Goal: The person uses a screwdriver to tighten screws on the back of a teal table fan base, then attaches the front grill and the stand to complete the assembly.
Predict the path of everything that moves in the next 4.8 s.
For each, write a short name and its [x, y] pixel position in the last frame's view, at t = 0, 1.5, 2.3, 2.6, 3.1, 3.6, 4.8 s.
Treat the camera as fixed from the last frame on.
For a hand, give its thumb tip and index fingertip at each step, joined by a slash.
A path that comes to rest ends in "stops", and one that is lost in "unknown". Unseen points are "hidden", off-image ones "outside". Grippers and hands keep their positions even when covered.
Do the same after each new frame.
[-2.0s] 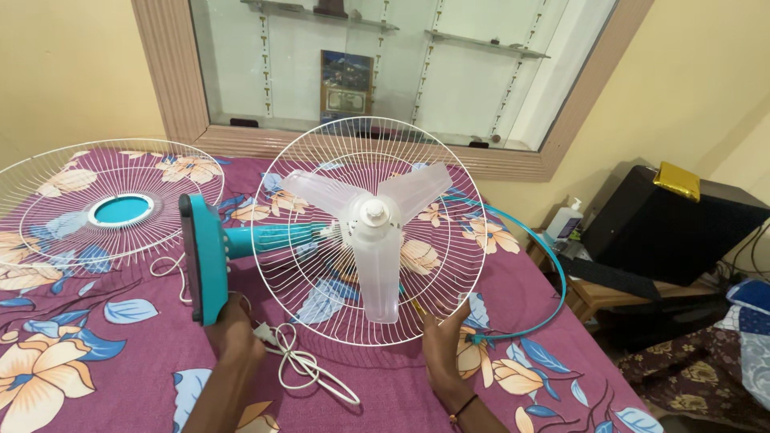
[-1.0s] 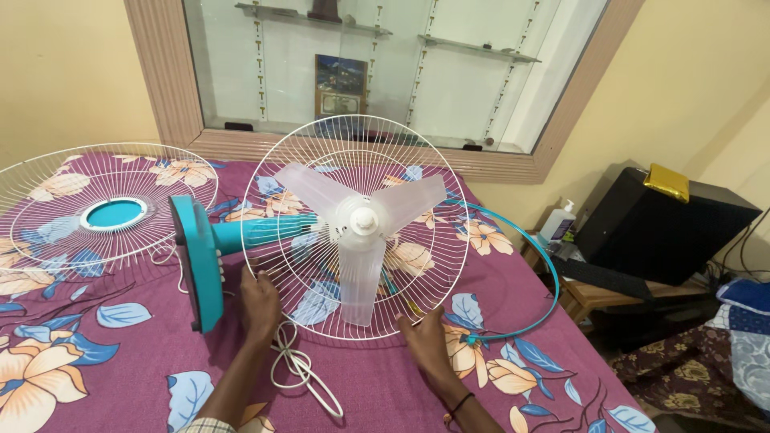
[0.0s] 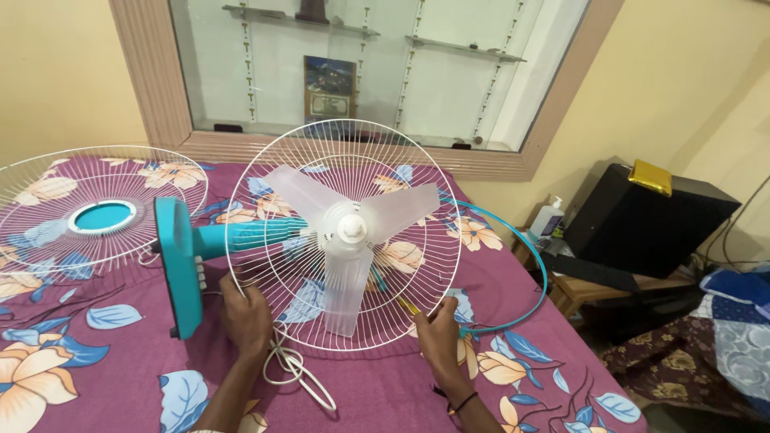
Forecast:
left hand: [248, 286]/[236, 270] [328, 260]/[322, 249] [324, 225]/[325, 227] [324, 226]/[324, 225] [333, 231]/[328, 226] [265, 244]/[250, 229] [326, 240]/[311, 234]
right hand: [420, 316]/[433, 310] [370, 276]/[371, 280] [373, 272]/[377, 273] [378, 274]/[379, 275] [382, 274]/[384, 278] [369, 278]/[376, 285] [416, 269]/[415, 269]

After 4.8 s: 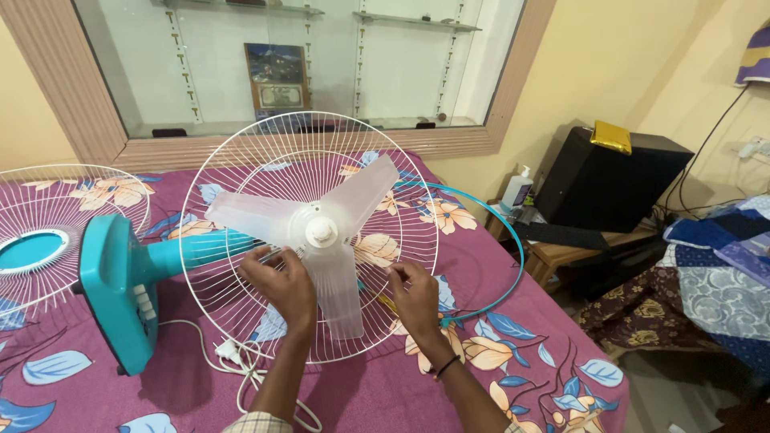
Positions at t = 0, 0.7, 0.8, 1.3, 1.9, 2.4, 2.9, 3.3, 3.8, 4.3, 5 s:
left hand: [287, 252]/[269, 247] [301, 252]/[284, 242] [297, 252]/[280, 241] [227, 250]/[217, 236] [287, 277]/[279, 264] [290, 280]/[285, 267] [258, 284]/[255, 272] [228, 301]/[205, 286] [215, 300]/[194, 286] [216, 286]/[197, 274] [200, 292]/[197, 287]
right hand: [389, 269]/[389, 270] [387, 281]/[389, 282] [387, 282]/[389, 281] [345, 284]/[347, 280] [344, 282]/[352, 271] [360, 277]/[358, 285] [361, 279]/[361, 273] [418, 262]/[455, 245] [420, 270]/[414, 273] [415, 265]/[411, 270] [420, 282]/[416, 275]

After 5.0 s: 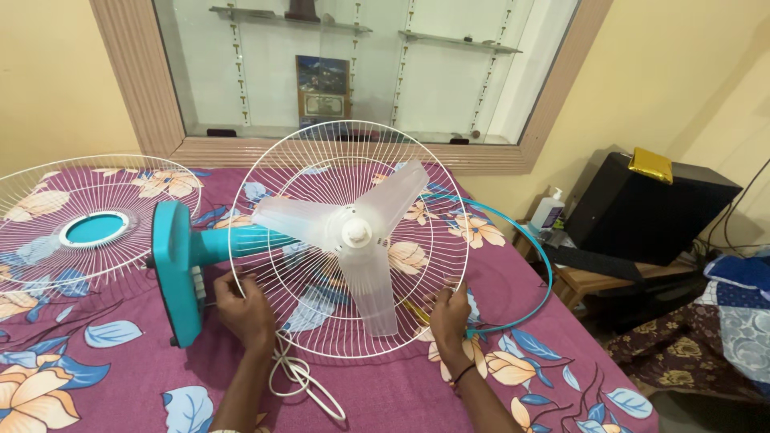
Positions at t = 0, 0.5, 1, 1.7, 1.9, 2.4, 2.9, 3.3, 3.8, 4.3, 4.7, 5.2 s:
white front grill with teal cap: [94, 229] [94, 229] [94, 229] [94, 229] [94, 229] [84, 225] [62, 224] [29, 122] [178, 86] [389, 99] [447, 152] [432, 164]
left hand: [245, 277]/[242, 272] [255, 274]/[230, 263] [267, 267]/[262, 255] [121, 271]/[109, 258] [125, 270]/[99, 245] [126, 277]/[117, 257] [101, 275]/[105, 261] [74, 236]/[89, 219] [161, 228]/[169, 223] [321, 230]/[330, 228] [371, 259]/[384, 255] [362, 269]/[366, 240]
right hand: [446, 289]/[442, 282] [431, 279]/[464, 260] [372, 294]/[380, 271] [280, 292]/[281, 264] [283, 292]/[285, 265] [309, 281]/[311, 255] [306, 282]/[308, 258] [307, 283]/[309, 256] [346, 262]/[360, 237] [466, 246]/[476, 234] [574, 252]/[517, 215] [503, 251]/[506, 234]

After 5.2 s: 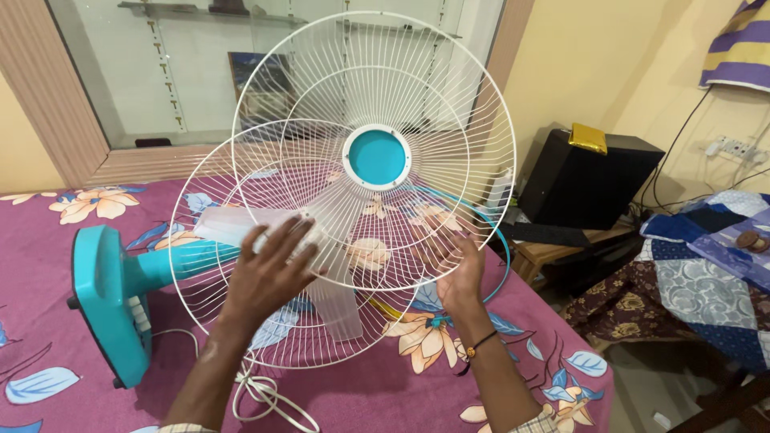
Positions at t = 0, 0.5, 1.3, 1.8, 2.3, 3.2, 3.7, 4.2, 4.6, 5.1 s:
white front grill with teal cap: [377, 158] [349, 192] [327, 193] [324, 168] [341, 133] [445, 144] [392, 170] [315, 215] [314, 221] [304, 233]
left hand: [317, 273]/[318, 242] [200, 222]/[216, 202] [186, 230]/[201, 218] [172, 232]/[209, 206] [366, 255]/[391, 269] [345, 205]/[365, 215] [292, 230]/[276, 222] [196, 275]/[187, 262] [189, 274]/[172, 252] [183, 269]/[170, 264]
right hand: [456, 237]/[457, 220] [446, 258]/[447, 238] [362, 333]/[370, 285] [374, 295]/[369, 290] [381, 287]/[377, 287] [372, 290]/[367, 278] [383, 313]/[367, 285] [446, 239]/[430, 231] [421, 243]/[423, 239] [415, 239]/[427, 232]

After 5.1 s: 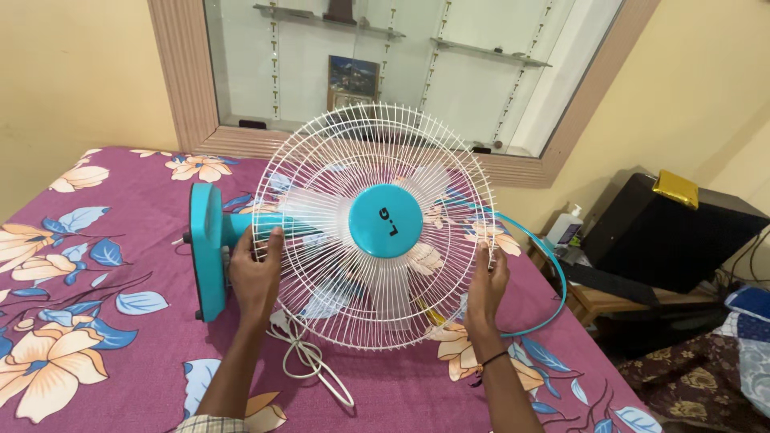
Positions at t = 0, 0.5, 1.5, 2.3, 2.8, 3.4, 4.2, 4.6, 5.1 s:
teal plastic rim ring: [485, 268] [485, 268] [485, 268] [485, 268] [485, 268] [485, 268] [475, 262] [485, 237] [409, 180]
left hand: [279, 232]/[265, 227] [289, 223]/[264, 226] [274, 233]/[260, 223] [290, 242]/[267, 230] [385, 281]/[373, 269] [386, 267]/[374, 251] [386, 267]/[374, 250] [385, 268]/[374, 250] [379, 267]/[369, 254]
right hand: [482, 248]/[493, 245] [487, 252]/[491, 253] [478, 251]/[473, 248] [481, 256]/[487, 253] [483, 262]/[482, 260] [479, 308]/[480, 306] [503, 318]/[524, 313] [500, 305]/[506, 297] [477, 294]/[473, 283]

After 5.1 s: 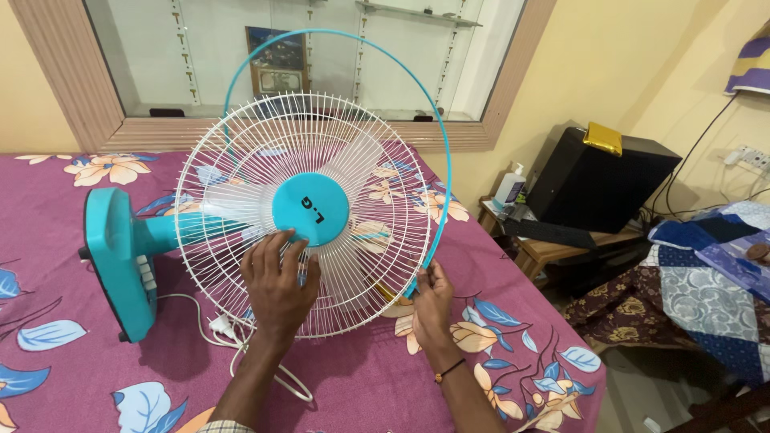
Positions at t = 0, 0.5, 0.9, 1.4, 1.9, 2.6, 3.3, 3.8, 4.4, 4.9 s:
teal plastic rim ring: [339, 160] [350, 175] [359, 183] [369, 184] [394, 228] [384, 204] [364, 193] [358, 190] [400, 191] [467, 167]
left hand: [316, 255]/[302, 243] [280, 257]/[278, 247] [260, 254]/[229, 243] [179, 261]/[183, 256] [182, 253]/[201, 262] [179, 254]/[195, 262] [183, 254]/[199, 260] [183, 255]/[201, 260] [181, 254]/[199, 262] [192, 248]/[172, 245]
right hand: [421, 268]/[416, 257] [420, 272]/[418, 258] [420, 269]/[417, 256] [425, 271]/[422, 262] [440, 263]/[443, 264] [403, 259]/[410, 254] [375, 274]/[375, 270] [381, 268]/[380, 263] [419, 251]/[418, 244] [449, 241]/[449, 243]

